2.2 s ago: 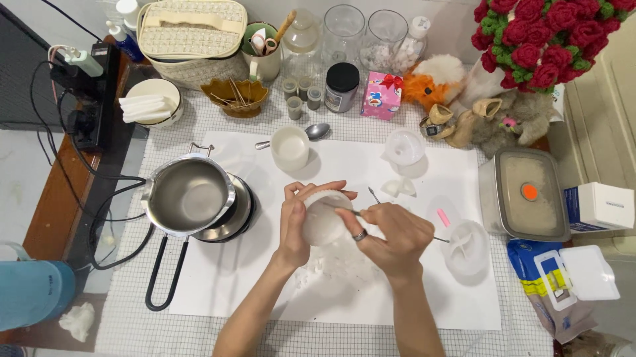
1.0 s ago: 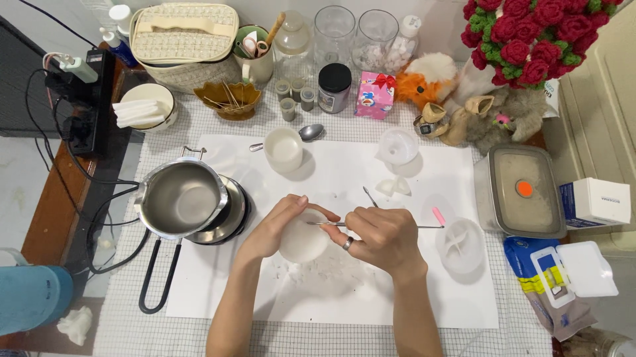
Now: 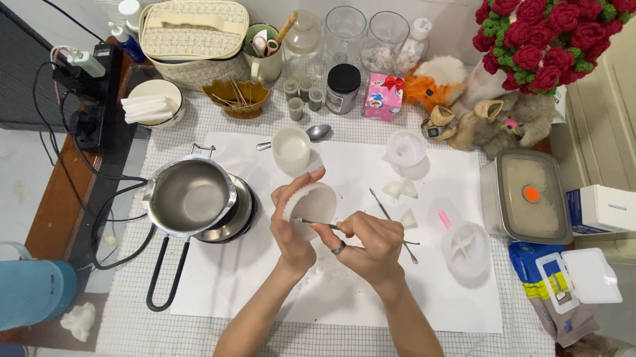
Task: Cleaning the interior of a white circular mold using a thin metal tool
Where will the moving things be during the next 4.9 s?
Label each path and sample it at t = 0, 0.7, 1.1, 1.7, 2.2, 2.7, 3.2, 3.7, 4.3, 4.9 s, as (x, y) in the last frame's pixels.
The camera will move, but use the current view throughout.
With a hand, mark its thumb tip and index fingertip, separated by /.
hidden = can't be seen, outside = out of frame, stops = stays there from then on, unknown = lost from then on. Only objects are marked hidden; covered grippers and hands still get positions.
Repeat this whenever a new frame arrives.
white circular mold: (310, 210) (281, 209) (291, 211) (319, 214) (309, 212) (327, 219) (321, 222) (324, 227) (326, 219) (325, 221)
thin metal scraping tool: (356, 231) (333, 236) (335, 238) (378, 220) (391, 224) (393, 223) (390, 223) (376, 229) (390, 227) (387, 217)
left hand: (272, 224)/(310, 173) (294, 250)/(258, 211) (272, 249)/(278, 190) (280, 212)/(327, 180) (279, 201)/(320, 181) (301, 204)/(346, 188) (301, 203)/(347, 192) (306, 205)/(352, 199) (299, 204)/(344, 186) (302, 202)/(347, 187)
right hand: (320, 225)/(345, 236) (301, 229)/(320, 235) (302, 232)/(323, 242) (346, 206)/(359, 216) (355, 205)/(374, 219) (357, 206)/(369, 218) (353, 207)/(367, 219) (342, 217)/(357, 229) (351, 210)/(367, 225) (356, 201)/(368, 213)

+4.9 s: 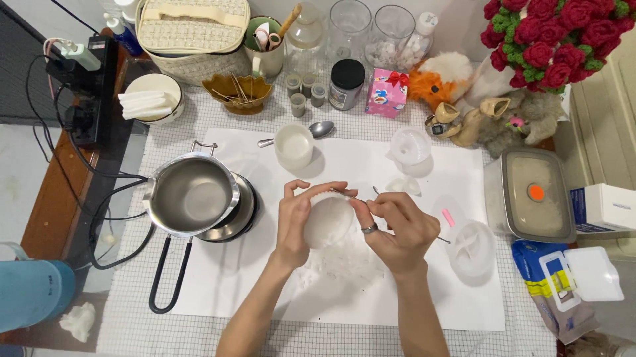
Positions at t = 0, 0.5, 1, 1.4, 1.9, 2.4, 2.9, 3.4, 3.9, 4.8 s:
white circular mold: (327, 219) (323, 219) (328, 220) (315, 212) (310, 209) (324, 217) (331, 219) (338, 212) (322, 219) (326, 219)
thin metal scraping tool: (390, 215) (378, 224) (388, 223) (373, 229) (363, 231) (384, 221) (392, 222) (402, 214) (380, 223) (388, 224)
left hand: (303, 199)/(349, 185) (291, 202)/(341, 184) (301, 205)/(344, 184) (283, 194)/(328, 176) (275, 194)/(318, 171) (292, 203)/(336, 180) (307, 202)/(348, 185) (341, 226)/(343, 178) (293, 214)/(348, 183) (295, 211)/(352, 188)
right hand: (358, 198)/(371, 211) (346, 209)/(358, 224) (355, 204)/(369, 221) (332, 218)/(350, 230) (325, 222)/(341, 231) (348, 207)/(363, 221) (356, 204)/(369, 221) (365, 196)/(382, 211) (345, 205)/(359, 221) (353, 205)/(366, 221)

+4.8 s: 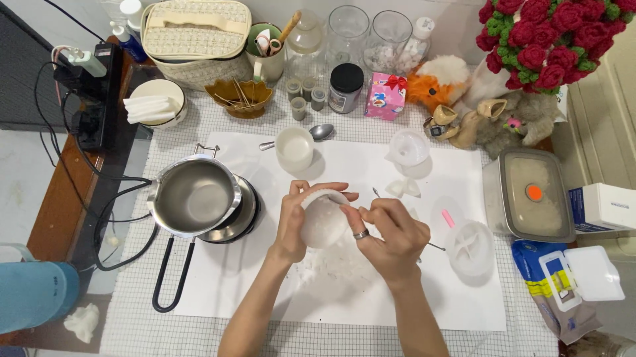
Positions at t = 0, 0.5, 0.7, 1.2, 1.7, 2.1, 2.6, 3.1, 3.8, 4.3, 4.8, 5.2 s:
white circular mold: (324, 218) (324, 220) (321, 218) (320, 215) (314, 215) (318, 212) (309, 212) (325, 217) (321, 209) (344, 207) (321, 203) (327, 207)
thin metal scraping tool: (386, 223) (380, 224) (358, 238) (369, 226) (376, 220) (357, 232) (352, 234) (377, 222) (373, 224) (394, 222) (389, 236) (387, 230)
left hand: (294, 211)/(350, 188) (302, 202)/(353, 196) (292, 199)/(344, 194) (290, 200)/(342, 189) (286, 198)/(338, 185) (288, 197)/(339, 191) (277, 198)/(329, 182) (295, 202)/(346, 184) (284, 200)/(336, 173) (359, 242)/(342, 171) (326, 226)/(314, 164) (345, 219)/(335, 171)
right hand: (351, 205)/(364, 221) (346, 210)/(362, 224) (324, 222)/(336, 237) (337, 210)/(350, 226) (344, 204)/(359, 218) (321, 219)/(337, 233) (319, 220)/(332, 233) (344, 206)/(358, 221) (341, 212)/(357, 219) (375, 206)/(379, 220) (366, 226)/(372, 231) (369, 225)/(374, 229)

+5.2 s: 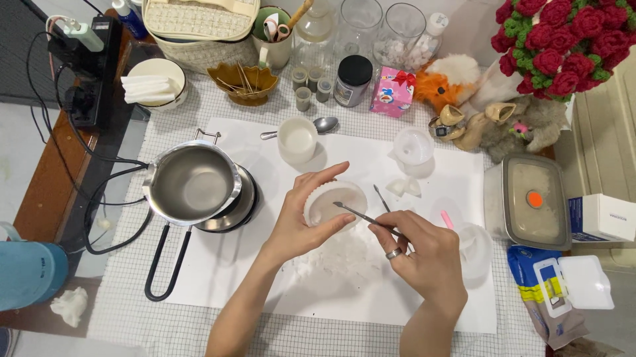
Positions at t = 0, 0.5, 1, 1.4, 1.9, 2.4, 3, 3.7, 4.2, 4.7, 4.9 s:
white circular mold: (335, 205) (336, 208) (340, 206) (343, 208) (342, 206) (342, 201) (337, 201) (332, 196) (339, 194) (335, 187) (337, 192)
thin metal scraping tool: (396, 232) (397, 229) (401, 230) (403, 230) (404, 229) (396, 230) (384, 217) (379, 217) stops
left hand: (353, 218)/(345, 168) (356, 215)/(352, 183) (344, 205)/(353, 184) (365, 214)/(351, 178) (361, 211)/(353, 179) (362, 214)/(346, 164) (356, 199)/(342, 171) (354, 199)/(336, 166) (354, 203)/(341, 165) (351, 199)/(330, 158) (354, 199)/(338, 163)
right hand: (377, 226)/(381, 230) (375, 217)/(380, 228) (380, 217)/(393, 236) (377, 218)/(389, 233) (385, 214)/(390, 235) (373, 214)/(385, 233) (360, 204)/(373, 217) (354, 203)/(366, 216) stops

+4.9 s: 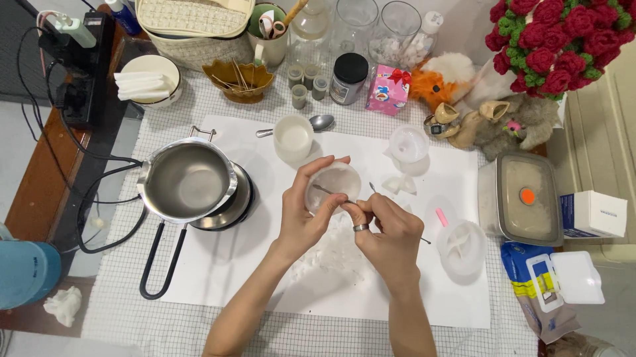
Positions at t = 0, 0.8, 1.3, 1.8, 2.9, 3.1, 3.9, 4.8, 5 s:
white circular mold: (333, 188) (326, 194) (330, 181) (340, 190) (317, 182) (318, 189) (338, 205) (331, 215) (323, 200)
thin metal scraping tool: (372, 213) (369, 213) (389, 226) (405, 217) (417, 225) (417, 231) (424, 236) (381, 218) (374, 205)
left hand: (349, 195)/(333, 159) (348, 193)/(326, 166) (348, 206)/(322, 145) (347, 207)/(337, 161) (328, 193)/(307, 151) (322, 184)/(322, 164) (361, 218)/(362, 222) (330, 198)/(341, 187) (307, 169)/(327, 171)
right hand: (346, 202)/(359, 213) (346, 201)/(356, 212) (357, 215)/(370, 225) (379, 204)/(389, 215) (392, 216)/(408, 220) (382, 225)/(398, 228) (385, 225)/(405, 234) (354, 222)/(358, 192) (345, 205)/(348, 183)

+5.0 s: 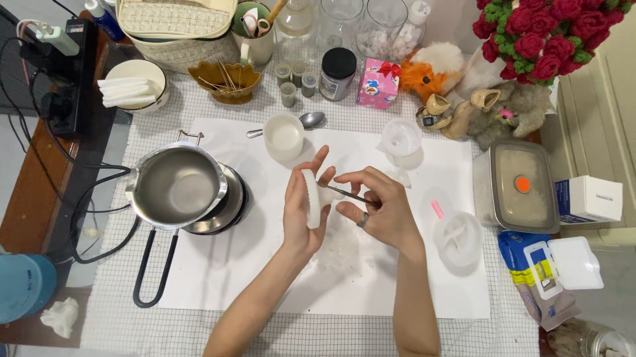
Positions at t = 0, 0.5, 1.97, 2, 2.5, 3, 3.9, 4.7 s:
white circular mold: (314, 198) (329, 211) (364, 213) (362, 208) (336, 187) (325, 176) (325, 174) (342, 199)
thin metal scraping tool: (366, 201) (366, 213) (392, 192) (396, 195) (421, 201) (421, 213) (389, 215) (385, 215)
left hand: (296, 168)/(316, 169) (311, 170)/(340, 157) (356, 213)/(362, 188) (352, 207)/(360, 188) (329, 186)/(331, 173) (333, 195)/(320, 152) (312, 167)/(325, 159) (352, 208)/(337, 157)
right hand: (336, 202)/(339, 180) (336, 214)/(343, 202) (373, 180)/(372, 189) (373, 180)/(372, 184) (401, 193)/(412, 189) (398, 205)/(410, 203) (382, 211)/(381, 208) (379, 217)/(381, 216)

